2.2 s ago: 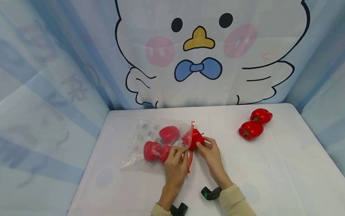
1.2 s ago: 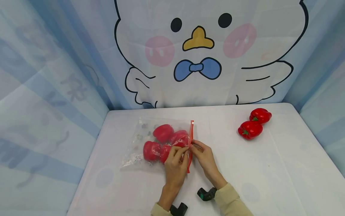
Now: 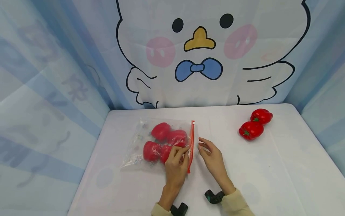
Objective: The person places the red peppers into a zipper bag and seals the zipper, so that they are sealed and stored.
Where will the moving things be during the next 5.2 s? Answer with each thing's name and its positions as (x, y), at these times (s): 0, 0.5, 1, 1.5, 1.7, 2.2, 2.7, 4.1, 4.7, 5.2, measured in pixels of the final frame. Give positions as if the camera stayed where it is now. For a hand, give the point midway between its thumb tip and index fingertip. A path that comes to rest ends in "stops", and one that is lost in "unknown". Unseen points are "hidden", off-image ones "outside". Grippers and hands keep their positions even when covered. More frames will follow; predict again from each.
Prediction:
red bell pepper: (251, 130) (251, 130) (251, 130) (251, 130) (251, 130) (251, 130) (251, 130) (239, 130) (226, 137) (214, 142)
right hand: (199, 142) (219, 134) (241, 132) (254, 130) (254, 129) (256, 130) (255, 130) (245, 128) (231, 135) (218, 140)

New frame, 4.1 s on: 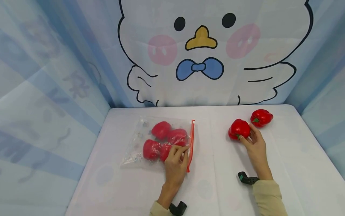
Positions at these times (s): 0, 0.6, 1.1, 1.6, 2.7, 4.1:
red bell pepper: (239, 130) (226, 137) (214, 141) (203, 148) (195, 154) (188, 154)
right hand: (245, 129) (231, 135) (218, 139) (208, 145) (198, 149) (197, 152)

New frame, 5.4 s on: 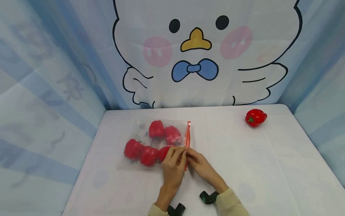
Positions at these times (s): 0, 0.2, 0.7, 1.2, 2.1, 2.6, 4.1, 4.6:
right hand: (184, 153) (183, 154) (187, 152) (195, 145) (228, 124) (246, 119) (262, 118) (261, 118)

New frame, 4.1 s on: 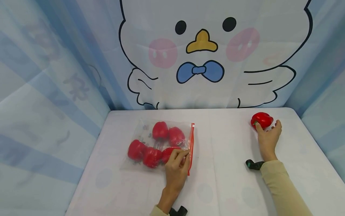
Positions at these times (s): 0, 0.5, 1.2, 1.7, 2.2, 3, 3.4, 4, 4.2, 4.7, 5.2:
red bell pepper: (176, 136) (176, 136) (176, 136) (176, 136) (176, 136) (176, 136) (176, 136) (174, 135) (171, 134) (168, 133) (164, 132)
red bell pepper: (261, 121) (262, 121) (257, 123) (244, 126) (231, 132) (207, 144) (198, 145) (192, 142) (189, 141) (185, 137) (180, 137)
red bell pepper: (160, 131) (160, 131) (160, 131) (160, 131) (160, 131) (160, 131) (160, 131) (158, 130) (156, 130) (152, 130) (149, 129)
right hand: (268, 121) (267, 121) (263, 122) (250, 126) (236, 132) (210, 143) (203, 144) (196, 141) (194, 141) (192, 140) (189, 140)

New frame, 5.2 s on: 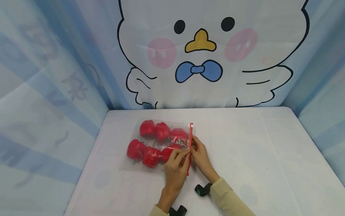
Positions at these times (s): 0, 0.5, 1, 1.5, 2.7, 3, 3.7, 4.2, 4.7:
left hand: (191, 153) (191, 153) (191, 153) (191, 153) (179, 154) (178, 153) (179, 154) (180, 153) (185, 132)
right hand: (188, 139) (185, 140) (187, 140) (195, 139) (186, 151) (185, 149) (185, 152) (190, 145) (198, 130)

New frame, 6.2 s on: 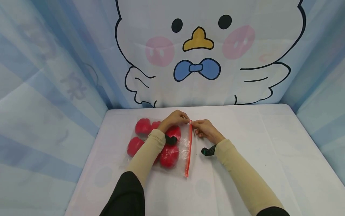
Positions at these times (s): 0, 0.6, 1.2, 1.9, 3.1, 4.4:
right hand: (192, 125) (191, 124) (190, 124) (190, 131) (187, 150) (186, 167)

